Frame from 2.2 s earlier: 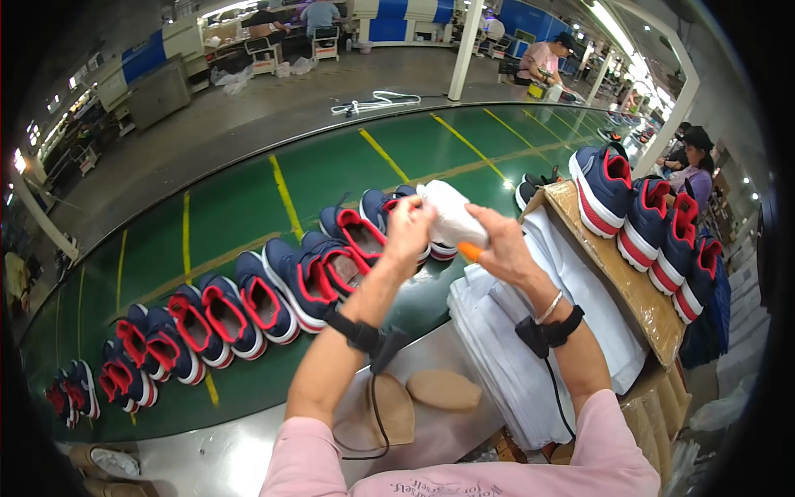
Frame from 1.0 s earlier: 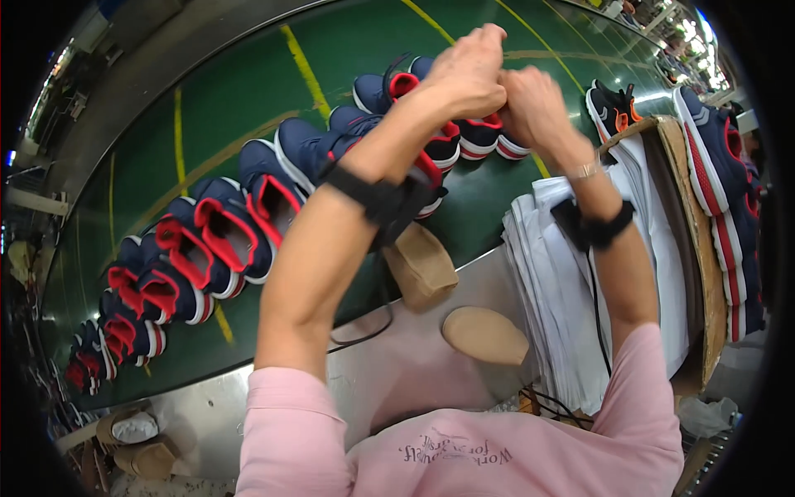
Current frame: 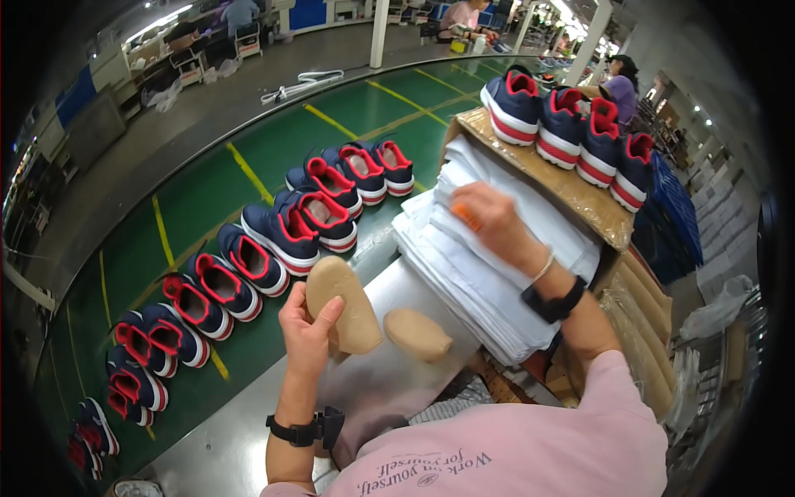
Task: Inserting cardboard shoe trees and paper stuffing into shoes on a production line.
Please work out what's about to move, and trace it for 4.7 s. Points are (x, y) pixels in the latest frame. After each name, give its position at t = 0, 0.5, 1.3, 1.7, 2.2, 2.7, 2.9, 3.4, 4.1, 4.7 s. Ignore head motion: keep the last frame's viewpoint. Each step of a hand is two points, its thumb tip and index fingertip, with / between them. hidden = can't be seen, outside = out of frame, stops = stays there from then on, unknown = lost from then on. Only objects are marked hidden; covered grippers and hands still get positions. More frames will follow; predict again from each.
brown cardboard shoe tree: (342, 304) (382, 272) (409, 222) (379, 257) (311, 252) (264, 251) hidden hidden hidden hidden
brown cardboard shoe tree: (417, 334) (417, 334) (417, 334) (417, 334) (417, 334) (417, 334) (417, 334) (417, 334) (440, 350) (405, 328)
brown cardboard shoe tree: hidden (322, 321) (322, 321) (322, 321) (322, 321) (322, 321) (322, 321) (322, 321) (322, 321) (304, 310)
white tissue paper sheet: (478, 230) (463, 224) (367, 234) (366, 246) (294, 248) (246, 248) (248, 246) (255, 239) stops
navy sneaker with red lining: (320, 217) (320, 217) (320, 217) (320, 217) (320, 217) (320, 217) (320, 217) (344, 207) (327, 196) (327, 196)
navy sneaker with red lining: (282, 236) (282, 236) (282, 236) (282, 236) (282, 236) (282, 236) (282, 236) (277, 214) (288, 218) (288, 218)
navy sneaker with red lining: (253, 260) (253, 260) (253, 260) (253, 260) (264, 258) (254, 254) (254, 240) (253, 246) stops
left hand: (341, 298)/(331, 290) (383, 275)/(371, 257) (358, 236)/(359, 221) (376, 272)/(356, 243) (255, 236)/(249, 227) (250, 238)/(243, 225) (272, 228)/(266, 218) (324, 245)/(310, 221) (324, 285)/(323, 275) (280, 302)/(287, 309)
right hand: (463, 213)/(460, 207) (452, 212)/(443, 206) (409, 236)/(457, 178) (347, 238)/(366, 184) (318, 253)/(323, 225) (283, 283)/(268, 246) (287, 281)/(276, 260) (356, 195)/(349, 181) (443, 369)/(435, 314) (399, 346)/(411, 290)

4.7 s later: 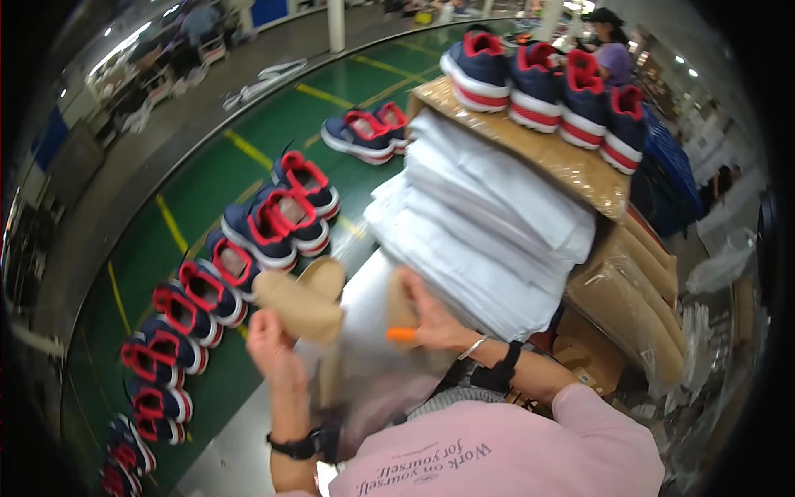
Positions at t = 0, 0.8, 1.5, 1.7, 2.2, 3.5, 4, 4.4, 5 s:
brown cardboard shoe tree: (401, 308) hidden hidden hidden hidden (343, 364) stops
brown cardboard shoe tree: (298, 307) (341, 290) (412, 224) (393, 212) (352, 185) (359, 161) (358, 167) (363, 159) (371, 158)
white tissue paper sheet: (478, 230) (446, 222) (393, 190) (386, 201) (348, 183) (356, 161) (355, 167) (361, 159) (368, 158)
navy sneaker with red lining: (307, 183) (307, 183) (307, 183) (307, 183) (307, 183) (354, 167) (355, 173) (354, 167) (355, 165)
left hand: (271, 307)/(278, 311) (369, 292)/(346, 262) (381, 224)/(391, 201) (377, 213)/(379, 197) (335, 186)/(325, 168) (326, 144)/(327, 142) (334, 153)/(327, 144) (336, 149)/(336, 138) (345, 153)/(348, 143)
right hand: (392, 331)/(398, 274) (408, 205)/(398, 193) (387, 223)/(456, 158) (402, 248)/(397, 222) (358, 220)/(358, 168) (345, 158)/(343, 141) (353, 170)/(361, 150) (373, 171)/(371, 161) (385, 190)/(386, 180)

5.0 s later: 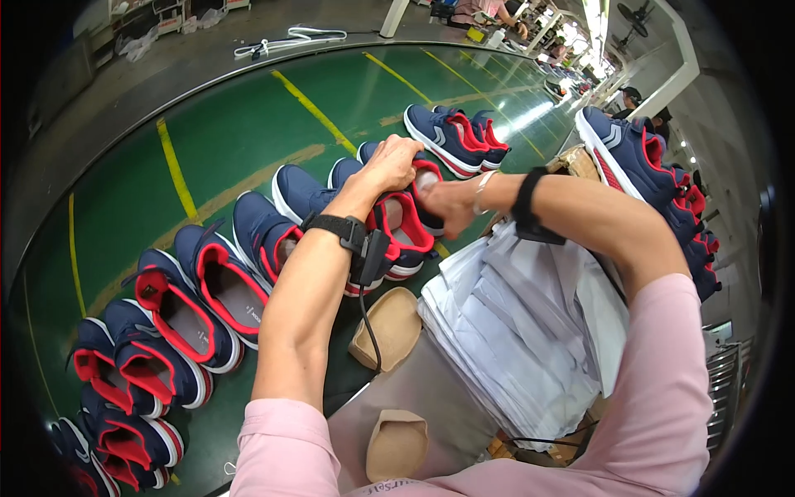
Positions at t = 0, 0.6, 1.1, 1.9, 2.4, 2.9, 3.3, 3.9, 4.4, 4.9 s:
brown cardboard shoe tree: (396, 446) (396, 446) (396, 446) (396, 446) (396, 446) (367, 476) (361, 493) outside outside (238, 402)
brown cardboard shoe tree: (386, 329) (386, 329) (340, 367) (315, 394) (299, 412) stops
white tissue paper sheet: (426, 184) (442, 173) stops
white tissue paper sheet: hidden (574, 328) (580, 349) (414, 400) (438, 412) (420, 480) outside outside outside (215, 424)
navy sneaker with red lining: (420, 190) (432, 172) stops
left hand: (409, 170)/(416, 159) (421, 273)/(422, 268) (341, 394)/(334, 389) (326, 451)/(329, 442) outside (366, 478)/(359, 487) outside outside outside/(232, 485) (232, 433)/(205, 393)
right hand: (445, 231)/(443, 217) (580, 263)/(570, 241) (595, 327)/(605, 296) (332, 433)/(336, 423) (396, 428)/(395, 424) (399, 477)/(395, 476) outside outside outside (314, 278)/(326, 231)

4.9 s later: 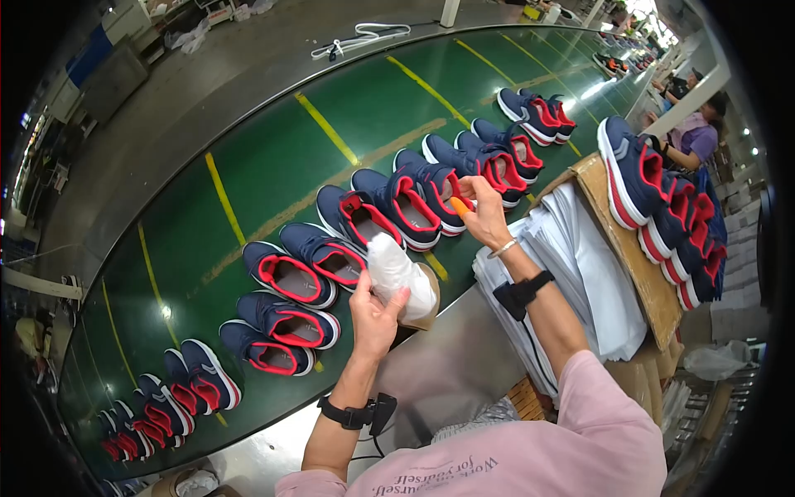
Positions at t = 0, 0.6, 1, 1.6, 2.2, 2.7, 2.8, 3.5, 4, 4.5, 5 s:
brown cardboard shoe tree: (401, 277) (476, 214) (522, 235) (466, 220) (443, 206) hidden hidden hidden hidden hidden hidden
white tissue paper sheet: (401, 277) (482, 203) (529, 220) (467, 206) (441, 197) (440, 198) (440, 198) hidden hidden hidden hidden
navy sneaker with red lining: (512, 149) (512, 149) (512, 149) (512, 149) (512, 149) (506, 137) (511, 140) (485, 149) (484, 161) (488, 152) (488, 152)
navy sneaker with red lining: (494, 168) (494, 168) (494, 168) (494, 168) (494, 168) (488, 167) (499, 169) (455, 167) (449, 149) (457, 156) (457, 156)
navy sneaker with red lining: (457, 162) (457, 162) (451, 168) (426, 185) (429, 198) (428, 199) (432, 199) (429, 201) (423, 181) (435, 194) (435, 194)
navy sneaker with red lining: (288, 321) (288, 321) (288, 321) (288, 321) (288, 321) (288, 321) (288, 321) (288, 321) (288, 321) (274, 322) (227, 344)
navy sneaker with red lining: (266, 349) (266, 349) (266, 349) (266, 349) (266, 349) (266, 349) (266, 349) (266, 349) (266, 349) (265, 365) (201, 368)
left hand: (404, 287)/(390, 267) (439, 201)/(437, 193) (483, 205)/(481, 197) (429, 204)/(425, 185) (428, 186)/(422, 178) (447, 204)/(431, 180) (447, 205)/(435, 182) (431, 198)/(426, 182) (434, 197)/(430, 173) (215, 403)/(205, 406) (190, 408)/(184, 408)
right hand: (446, 211)/(453, 185) (485, 245)/(503, 205) (526, 261)/(551, 227) (477, 239)/(492, 207) (441, 221)/(447, 189) (516, 143)/(530, 138) (525, 145)/(535, 145) (473, 182)/(481, 175) (457, 128)/(457, 122) (299, 350)/(298, 331) (225, 357)/(236, 345)

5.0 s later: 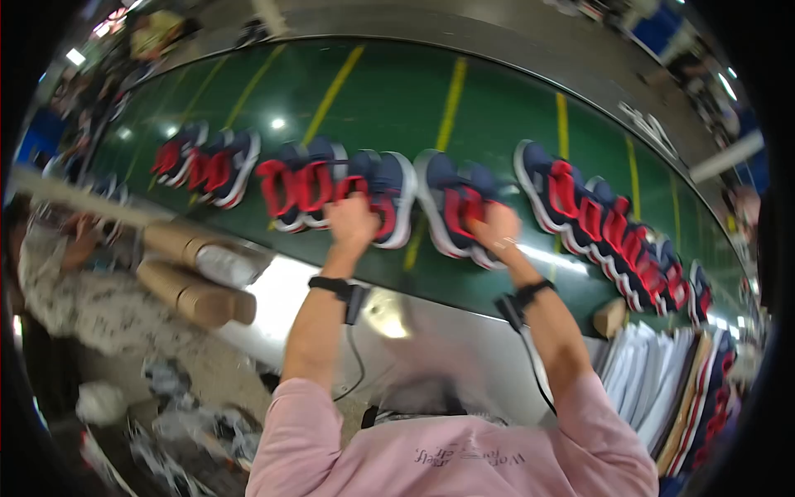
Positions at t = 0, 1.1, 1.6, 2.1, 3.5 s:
brown cardboard shoe tree: (609, 318) (609, 318) (555, 311) (480, 361) (585, 320)
white tissue paper sheet: hidden hidden (626, 390) (626, 390) (585, 330)
navy sneaker with red lining: (627, 255) (576, 225) (581, 242) stops
navy sneaker with red lining: (609, 226) (547, 214) (555, 226) stops
navy sneaker with red lining: (584, 216) (511, 222) (521, 236) stops
navy sneaker with red lining: (548, 186) (480, 187) (491, 207) stops
navy sneaker with red lining: (482, 214) (448, 202) stops
navy sneaker with red lining: (442, 204) (408, 191) stops
navy sneaker with red lining: (393, 200) (356, 201) stops
navy sneaker with red lining: (359, 186) (322, 185) stops
left hand: (367, 214)/(358, 207) (495, 254)/(493, 232) (562, 299)/(562, 294) (486, 359)/(481, 360) (573, 371)/(585, 350)
right hand: (468, 218)/(482, 221) (555, 241)/(563, 236) (587, 335)/(583, 322) (465, 383)/(511, 328) (585, 339)/(612, 294)

